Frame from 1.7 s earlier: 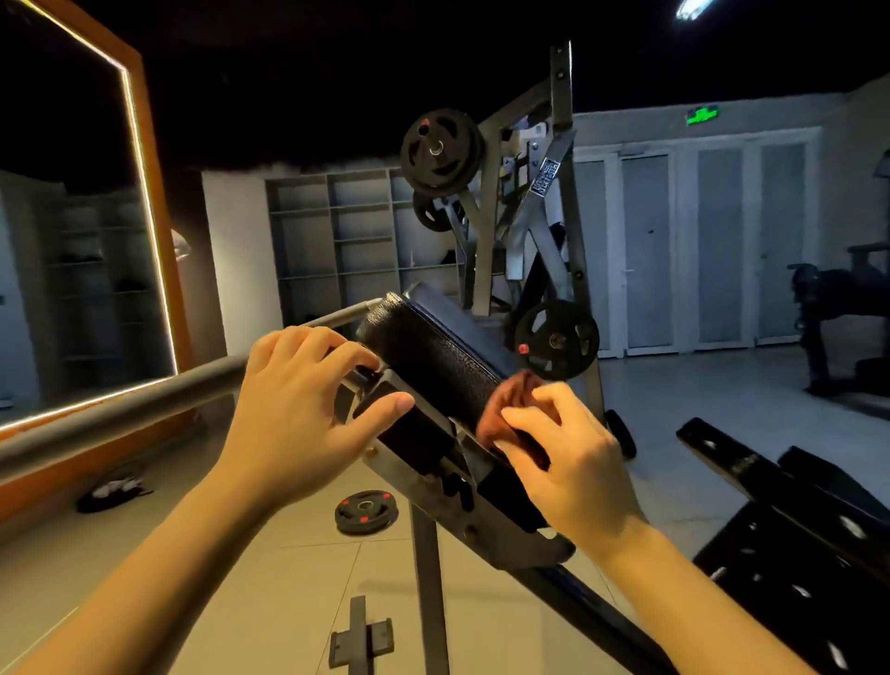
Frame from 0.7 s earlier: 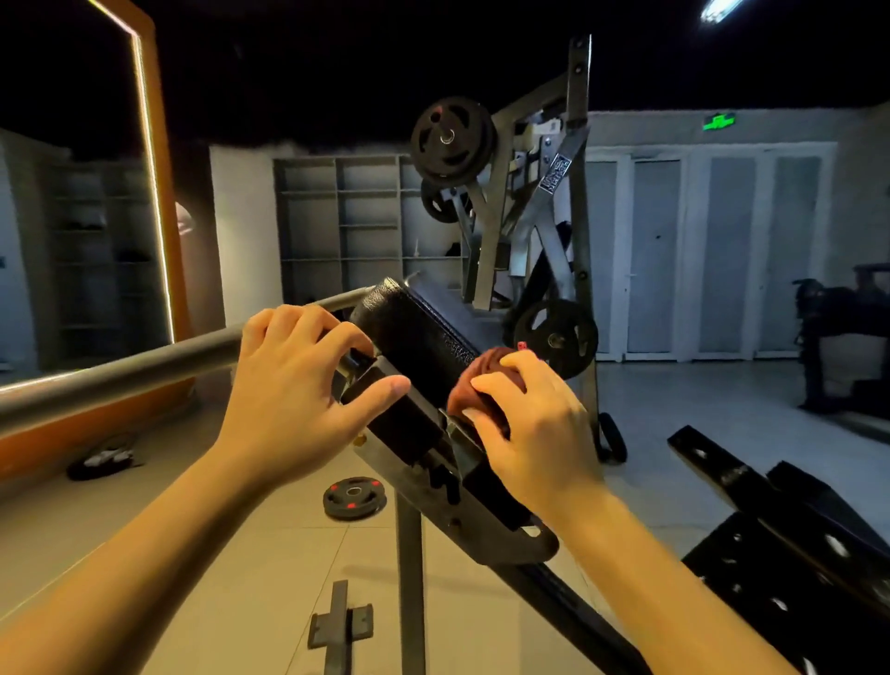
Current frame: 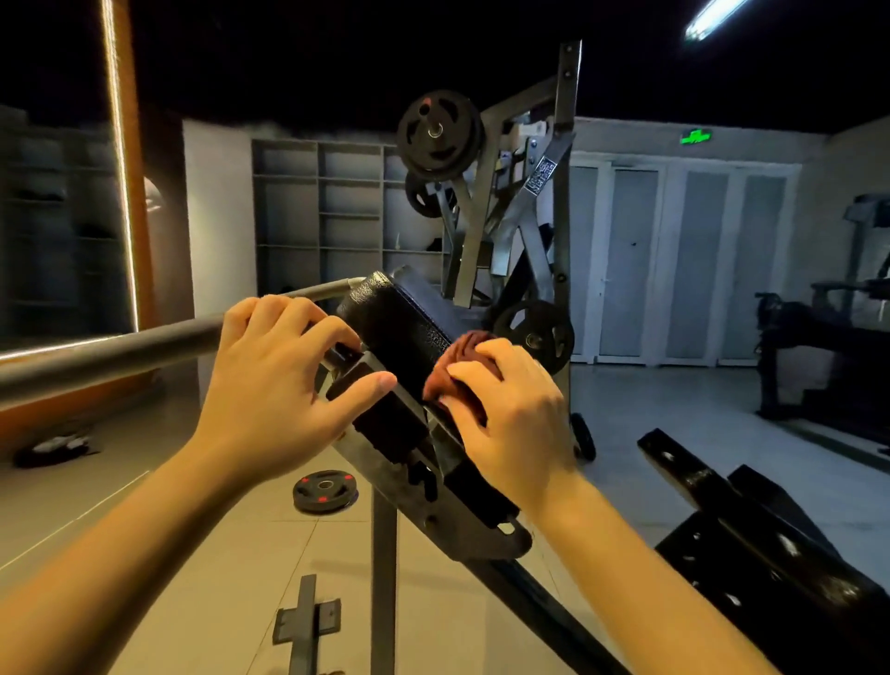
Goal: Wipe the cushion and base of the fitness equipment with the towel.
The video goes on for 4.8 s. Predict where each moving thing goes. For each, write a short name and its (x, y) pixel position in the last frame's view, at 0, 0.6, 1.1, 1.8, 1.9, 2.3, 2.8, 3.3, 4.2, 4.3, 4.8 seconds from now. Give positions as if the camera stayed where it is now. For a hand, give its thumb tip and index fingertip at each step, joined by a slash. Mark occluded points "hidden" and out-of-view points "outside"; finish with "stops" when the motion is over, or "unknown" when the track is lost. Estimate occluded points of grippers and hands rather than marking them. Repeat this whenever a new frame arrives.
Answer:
small reddish-brown towel: (456, 369) (500, 408) (544, 484) (546, 482) (486, 399) (529, 461) (433, 339) (551, 458) (534, 427) (531, 425) (488, 377)
left hand: (387, 364)/(356, 353) (384, 362)/(352, 350) (391, 362)/(353, 351) (385, 362)/(354, 353) (385, 363)/(356, 354) (379, 367)/(358, 353) (373, 370)/(358, 353) (377, 368)/(356, 352) (530, 394)/(514, 370) (535, 388)/(516, 361) (403, 402)/(375, 344)
right hand: (448, 390)/(453, 369) (486, 431)/(494, 409) (537, 509)/(541, 483) (536, 508)/(540, 488) (477, 418)/(480, 402) (525, 496)/(526, 466) (432, 363)/(432, 343) (550, 441)/(539, 428) (540, 406)/(527, 391) (537, 405)/(532, 383) (497, 349)/(499, 320)

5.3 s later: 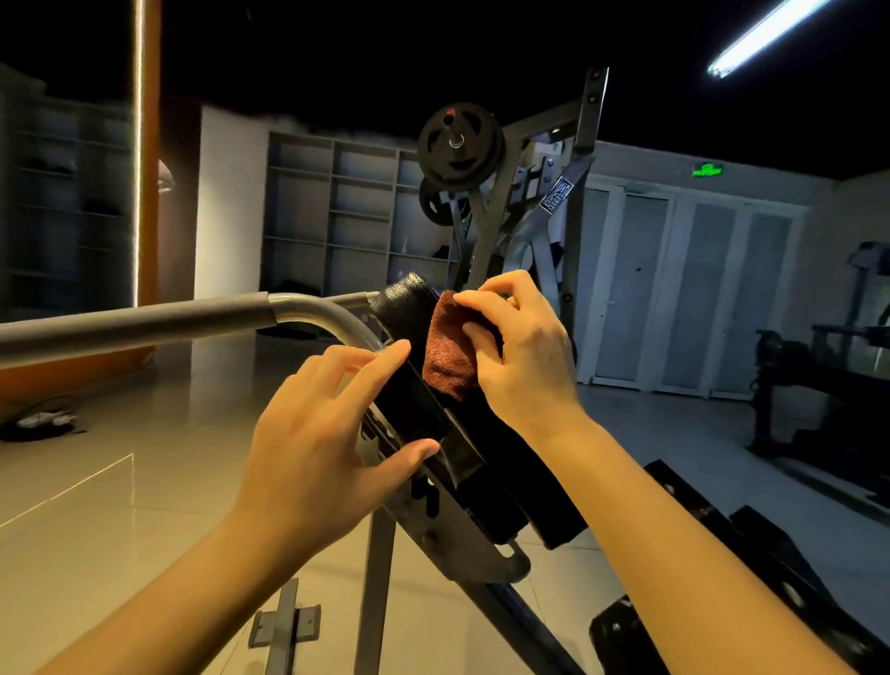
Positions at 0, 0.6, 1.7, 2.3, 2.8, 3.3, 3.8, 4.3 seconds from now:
small reddish-brown towel: (452, 345) (490, 409) (532, 460) (530, 479) (537, 487) (506, 438) (585, 551) (595, 536)
left hand: (433, 437)/(401, 343) (438, 439)/(396, 344) (434, 445)/(394, 350) (432, 442)/(388, 346) (430, 446)/(387, 351) (431, 447)/(392, 349) (437, 447)/(404, 347) (450, 446)/(439, 407)
right hand: (470, 323)/(462, 296) (493, 408)/(506, 368) (538, 461)/(545, 424) (534, 487)/(540, 446) (535, 491)/(549, 450) (508, 440)/(523, 400) (584, 536)/(606, 518) (605, 514)/(610, 500)

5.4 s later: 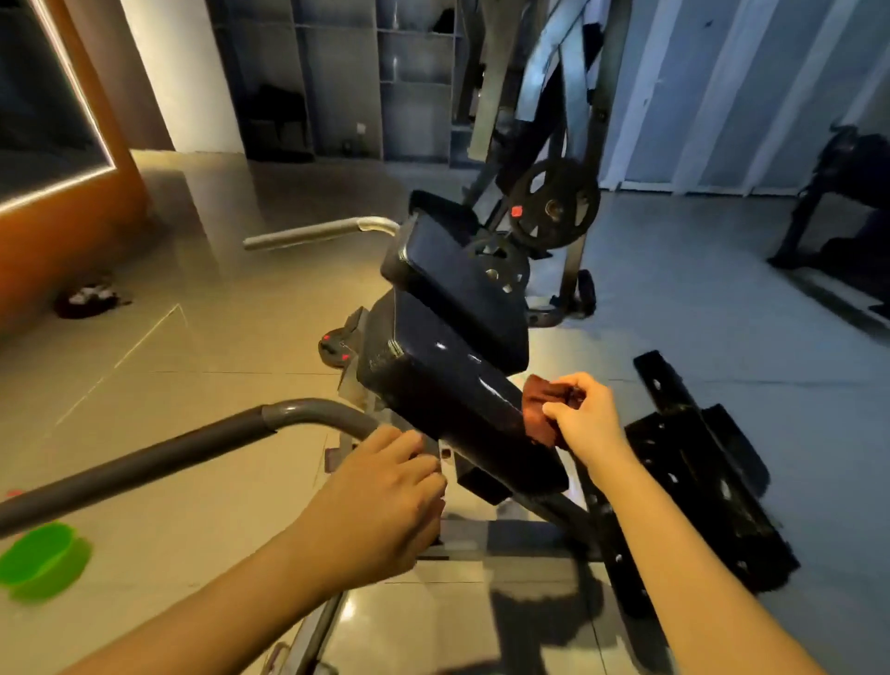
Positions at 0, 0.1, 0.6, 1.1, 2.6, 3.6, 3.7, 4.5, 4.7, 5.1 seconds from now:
small reddish-brown towel: (547, 411) (555, 403) (583, 404) (548, 410) (536, 413) (477, 369) (473, 359) (444, 328) (492, 387) (446, 340)
left hand: (448, 512)/(440, 501) (445, 503)/(439, 496) (438, 325)/(402, 291) (435, 382)/(386, 304) (435, 401)/(386, 322) stops
right hand: (548, 411)/(546, 392) (555, 400)/(561, 379) (586, 393)/(588, 376) (543, 409)/(541, 395) (539, 410)/(532, 403) (482, 359)/(469, 348) (476, 348)/(465, 338) (440, 319)/(437, 317) (490, 390)/(484, 376) (448, 340)/(440, 331)

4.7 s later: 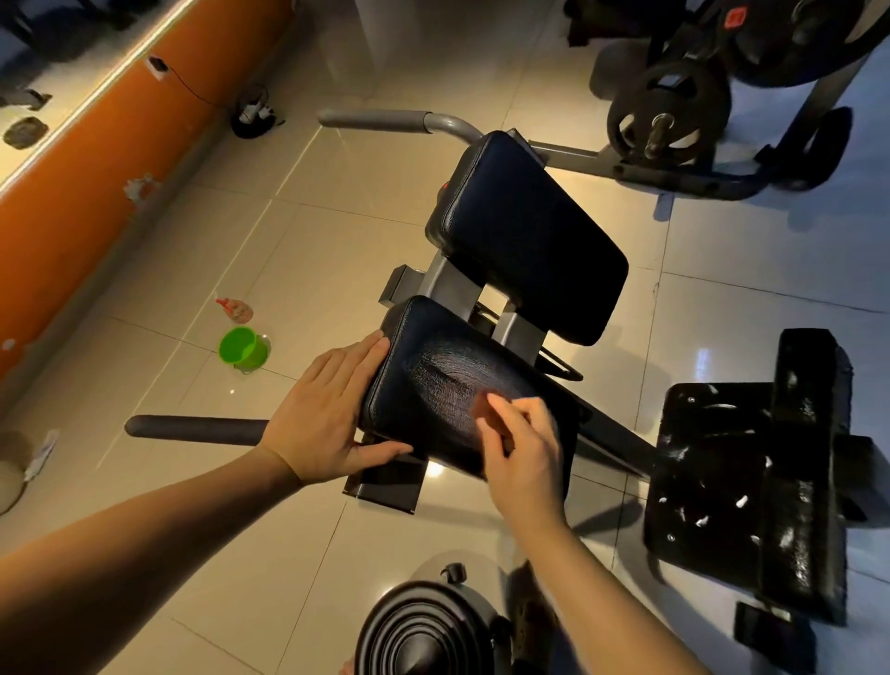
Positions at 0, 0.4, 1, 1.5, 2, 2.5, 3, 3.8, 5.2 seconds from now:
small reddish-brown towel: (489, 416) (431, 384) (431, 379) (444, 346) (420, 350) (426, 366) (408, 399) (422, 346) (566, 447)
right hand: (484, 422)/(488, 397) (428, 389)/(432, 366) (434, 390)/(437, 364) (446, 348)/(449, 329) (422, 351)/(426, 330) (431, 374)/(432, 352) (410, 407)/(409, 382) (422, 351)/(423, 330) (565, 441)/(570, 426)

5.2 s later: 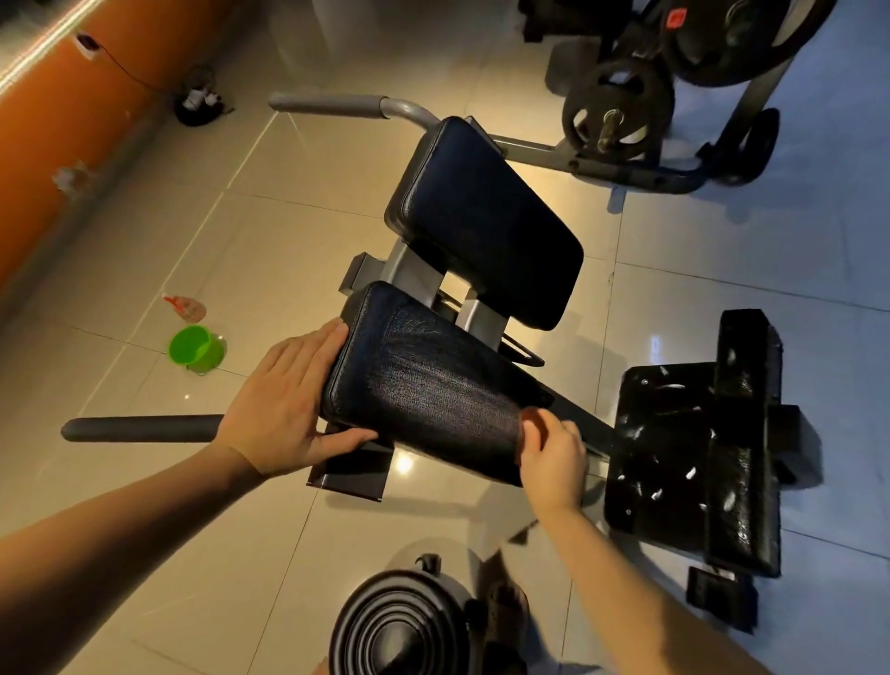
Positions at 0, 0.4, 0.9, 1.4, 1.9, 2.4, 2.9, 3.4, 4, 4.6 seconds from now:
small reddish-brown towel: (530, 427) (378, 339) (413, 333) (500, 387) (536, 449) (521, 459) (481, 419) (451, 386) (445, 370) (449, 369)
right hand: (528, 421)/(533, 407) (379, 351)/(384, 325) (415, 333)/(419, 316) (494, 389)/(502, 371) (536, 447)/(541, 432) (523, 447)/(527, 435) (489, 407)/(492, 394) (458, 379)/(460, 366) (451, 360)/(451, 354) (447, 372)/(447, 370)

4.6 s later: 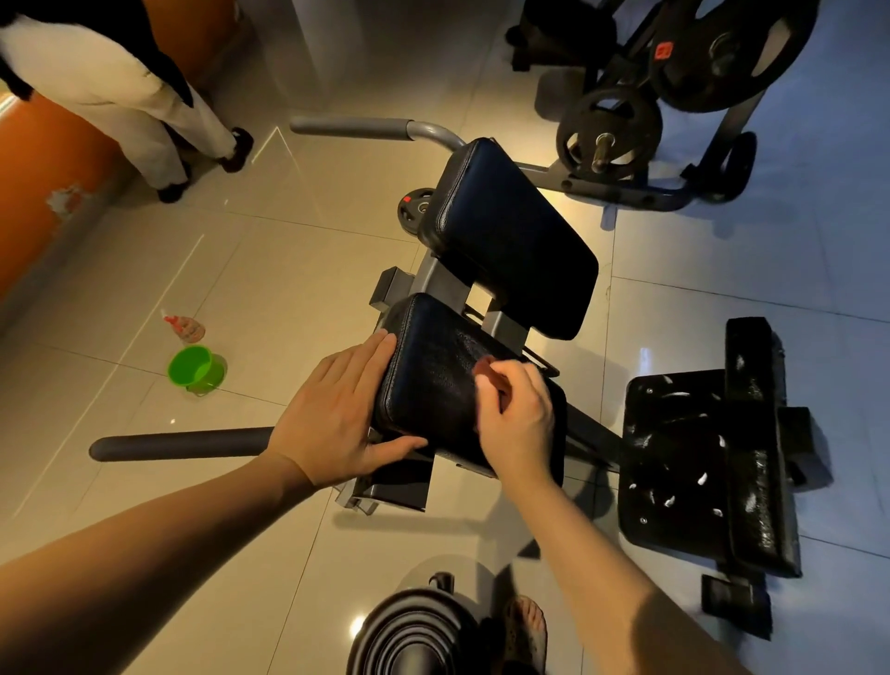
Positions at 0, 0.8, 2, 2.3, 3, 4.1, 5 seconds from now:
small reddish-brown towel: (489, 377) (487, 396) (441, 366) (558, 417) (559, 402) (511, 380) (533, 432)
right hand: (487, 379)/(487, 377) (477, 392)/(474, 382) (439, 360)/(440, 344) (563, 408)/(562, 408) (557, 397)/(555, 391) (509, 370)/(507, 359) (535, 422)/(532, 404)

